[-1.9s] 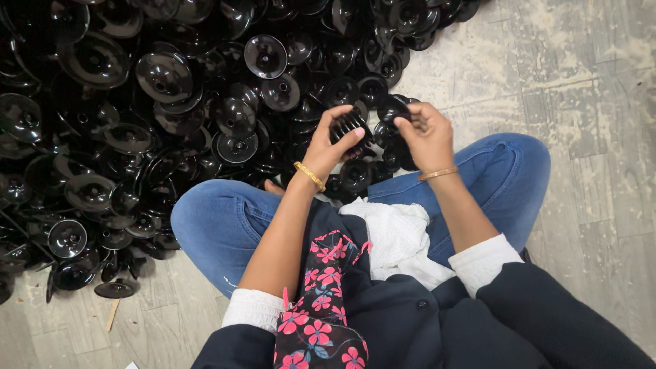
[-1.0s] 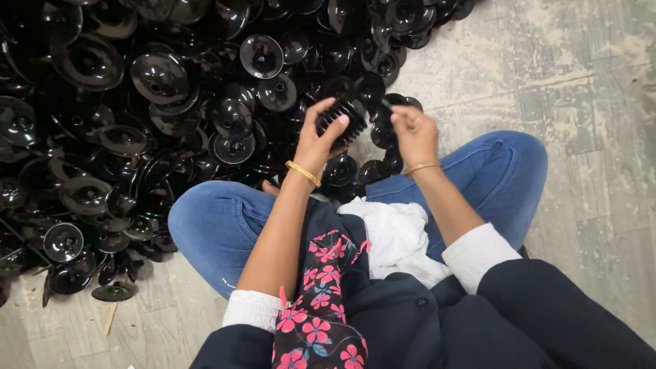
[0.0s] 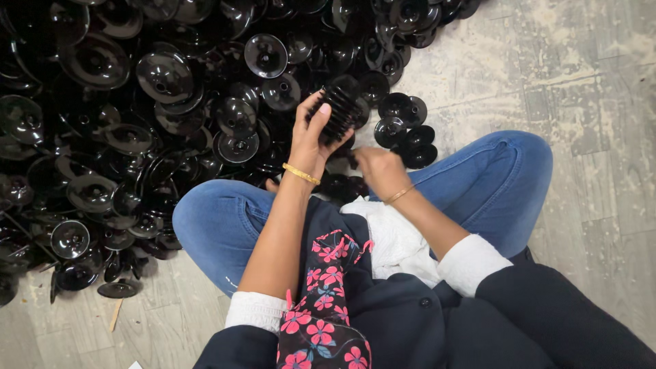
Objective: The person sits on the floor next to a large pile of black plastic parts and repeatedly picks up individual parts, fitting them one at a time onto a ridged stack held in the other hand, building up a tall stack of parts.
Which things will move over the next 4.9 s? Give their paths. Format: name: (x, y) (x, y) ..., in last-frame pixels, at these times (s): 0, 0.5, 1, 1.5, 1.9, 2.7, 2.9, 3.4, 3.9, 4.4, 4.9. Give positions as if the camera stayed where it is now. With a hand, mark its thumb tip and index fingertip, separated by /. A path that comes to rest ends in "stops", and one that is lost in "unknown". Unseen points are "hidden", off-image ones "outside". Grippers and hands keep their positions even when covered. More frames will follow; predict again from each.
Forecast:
ridged stack of black discs: (337, 113) (358, 128) (358, 131) (357, 130) (350, 121) (360, 127) (362, 121) (472, 71) (524, 19) hidden hidden
glossy black plastic disc: (354, 159) (385, 114) (376, 119) (371, 122) hidden hidden hidden hidden hidden hidden hidden
glossy black plastic disc: (396, 108) (396, 108) (396, 108) (396, 108) (396, 103) (380, 121) hidden hidden hidden hidden hidden
glossy black plastic disc: (414, 111) (414, 111) (414, 111) (414, 111) (414, 111) (414, 111) (414, 111) (414, 111) (414, 111) (412, 116) (385, 109)
left hand: (324, 108)/(324, 95) (353, 124)/(350, 111) (357, 127)/(354, 117) (351, 125)/(349, 117) (345, 118)/(340, 105) (343, 120)/(348, 114) (335, 111)/(352, 114) (346, 119)/(349, 109) (339, 124)/(341, 115) (343, 126)/(345, 117) (354, 129)/(351, 112)
right hand: (358, 159)/(355, 154) (386, 121)/(386, 106) (385, 126)/(380, 117) (390, 151)/(376, 122) (390, 114)/(395, 99) (394, 138)/(379, 114) (380, 145)/(378, 98) (448, 85)/(477, 65) (487, 49)/(536, 36) (405, 120)/(412, 94) (393, 111)/(393, 103)

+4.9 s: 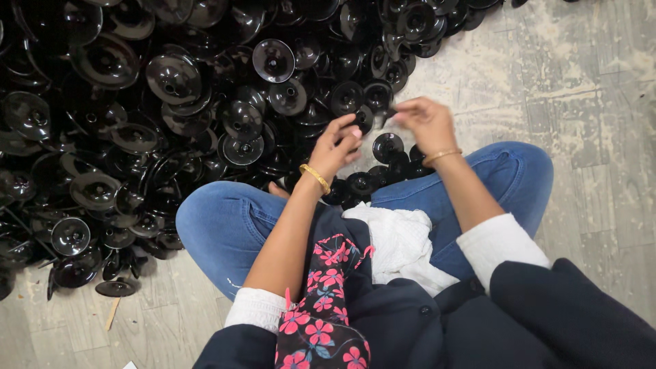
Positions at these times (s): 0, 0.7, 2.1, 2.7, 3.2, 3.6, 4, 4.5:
ridged stack of black discs: hidden hidden (317, 123) (326, 124) (341, 132) (329, 126) (296, 119) (255, 118)
glossy black plastic disc: (390, 116) (344, 137) hidden hidden hidden hidden hidden hidden
glossy black plastic disc: hidden hidden (406, 130) (408, 116) (350, 129) hidden hidden hidden
glossy black plastic disc: hidden hidden hidden hidden (433, 151) (430, 144) (428, 137) (426, 131)
left hand: (357, 134)/(354, 117) (346, 126)/(333, 137) (308, 105)/(305, 96) (322, 108)/(319, 98) (338, 115)/(338, 105) (332, 110)/(325, 101) (291, 102)/(284, 93) (242, 104)/(232, 97)
right hand: (396, 118)/(396, 110) (383, 129)/(382, 117) (403, 132)/(403, 124) (416, 130)/(418, 104) (359, 138)/(354, 124) (386, 141)/(382, 121) (411, 152)/(407, 131) (433, 132)/(435, 125)

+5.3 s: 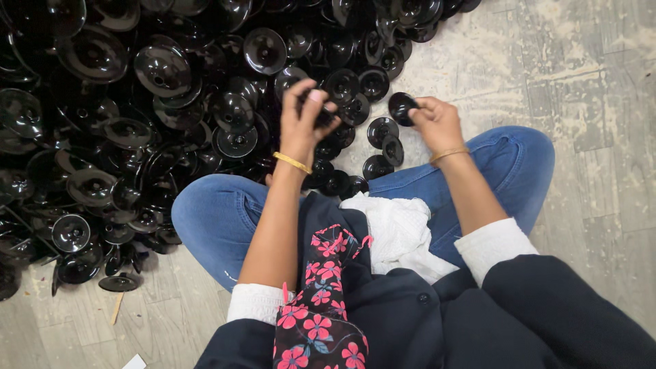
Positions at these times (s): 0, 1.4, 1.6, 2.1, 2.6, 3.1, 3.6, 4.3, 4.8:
ridged stack of black discs: (316, 108) (342, 128) (348, 134) (318, 113) (344, 132) (339, 125) (314, 100) (283, 81) (251, 74)
glossy black plastic disc: (403, 109) (352, 121) hidden hidden hidden hidden hidden hidden hidden
glossy black plastic disc: (342, 85) (342, 85) (342, 85) (341, 81) (368, 111) (361, 98) (330, 82) hidden hidden
left hand: (316, 96)/(312, 84) (340, 110)/(341, 104) (346, 116)/(350, 110) (310, 98)/(308, 88) (351, 118)/(346, 105) (343, 106)/(338, 94) (306, 80)/(308, 66) (261, 62)/(264, 46) (217, 61)/(226, 42)
right hand: (410, 111)/(406, 104) (361, 129)/(359, 118) (364, 130)/(362, 120) (338, 104)/(340, 81) (377, 123)/(372, 110) (373, 106)/(373, 98) (342, 84)/(339, 75) (351, 108)/(342, 75) (359, 146)/(358, 129)

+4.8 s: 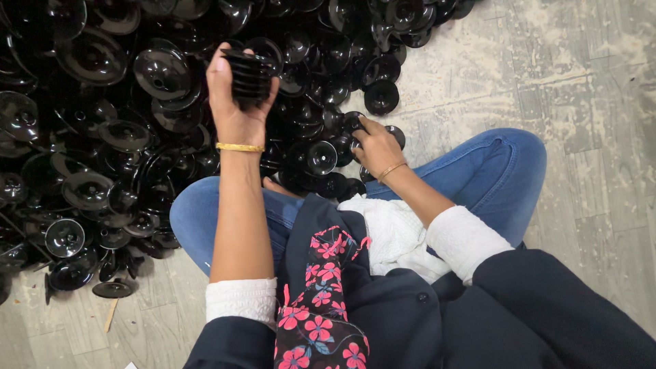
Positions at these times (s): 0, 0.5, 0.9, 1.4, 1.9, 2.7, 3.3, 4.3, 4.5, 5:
ridged stack of black discs: (249, 78) (277, 82) (302, 95) (302, 96) (308, 98) (319, 97) (319, 105) (323, 98) (322, 98) (283, 75)
glossy black plastic disc: (355, 123) (358, 123) (348, 114) (317, 88) hidden hidden hidden hidden hidden hidden
glossy black plastic disc: hidden hidden hidden hidden (371, 136) (337, 81) (332, 93) hidden hidden hidden
left hand: (216, 65)/(224, 46) (253, 64)/(262, 52) (287, 74)/(300, 64) (286, 75)/(298, 64) (296, 76)/(304, 76) (303, 80)/(312, 78) (305, 87)/(314, 81) (300, 79)/(318, 77) (300, 80)/(316, 76) (252, 66)/(271, 51)
right hand: (355, 150)/(354, 133) (359, 122)/(356, 114) (346, 121)/(344, 107) (337, 107)/(320, 84) (367, 143)/(365, 125) (344, 96)/(345, 80) (351, 116)/(339, 88) (333, 113)/(337, 78) (328, 115)/(335, 72) (324, 160)/(321, 147)

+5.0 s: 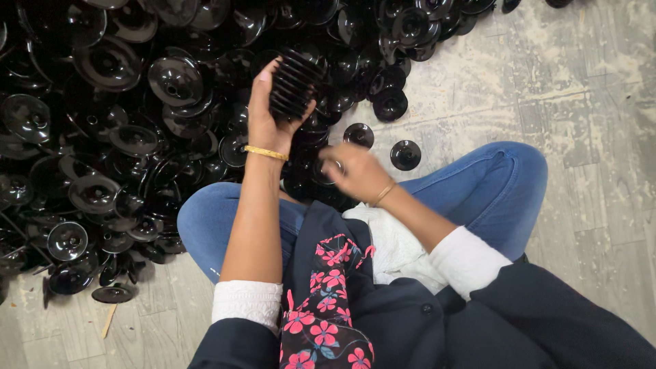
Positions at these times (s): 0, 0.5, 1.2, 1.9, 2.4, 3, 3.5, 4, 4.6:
ridged stack of black discs: (293, 85) (301, 89) (320, 100) (352, 107) (432, 111) (610, 9) stops
glossy black plastic disc: (328, 168) (345, 111) (332, 84) hidden hidden hidden hidden hidden hidden
glossy black plastic disc: (390, 105) (390, 105) (390, 105) (390, 105) (390, 105) (390, 105) (390, 105) (390, 103) (337, 110)
left hand: (261, 75)/(279, 61) (270, 77)/(287, 65) (292, 83)/(316, 81) (295, 87)/(337, 91) (304, 94)/(314, 89) (313, 100)/(323, 96) (311, 102)/(318, 95) (311, 98)/(317, 93) (336, 117)/(326, 97)
right hand: (327, 168)/(325, 156) (359, 119)/(350, 106) (354, 93)/(342, 72) (352, 133)/(346, 84) (407, 126)/(442, 102) (492, 83)/(516, 67) (413, 110)/(412, 106) (393, 110)/(389, 91) (348, 125)/(347, 113)

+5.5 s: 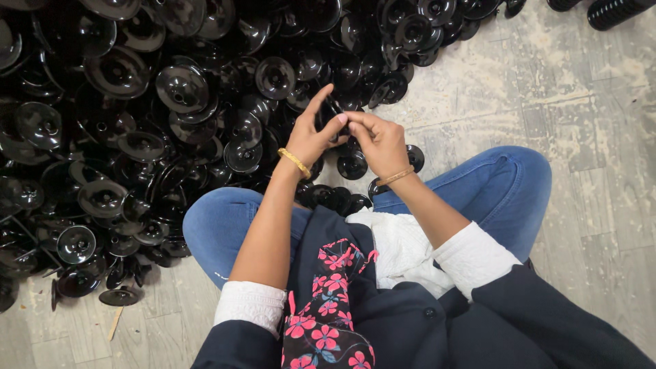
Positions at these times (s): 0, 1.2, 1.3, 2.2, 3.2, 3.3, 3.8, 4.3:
short stack of black discs: (330, 115) (322, 121) (320, 114) (307, 106) (317, 115) (318, 112) (305, 106) (318, 113)
glossy black plastic disc: hidden hidden hidden (375, 129) (322, 109) hidden hidden hidden
glossy black plastic disc: hidden hidden hidden hidden (332, 180) (332, 180) (340, 150) (348, 124)
left hand: (342, 119)/(331, 86) (312, 95)/(325, 88) (306, 90)/(315, 79) (298, 86)/(300, 75) (300, 88)/(316, 83) (298, 87)/(312, 77) (290, 81)/(296, 76) (310, 88)/(313, 83)
right hand: (353, 124)/(348, 112) (338, 129)/(325, 110) (338, 133)/(326, 107) (366, 128)/(363, 121) (335, 120)/(319, 101) (338, 119)/(325, 95) (344, 167)/(343, 158) (373, 137)/(358, 123)

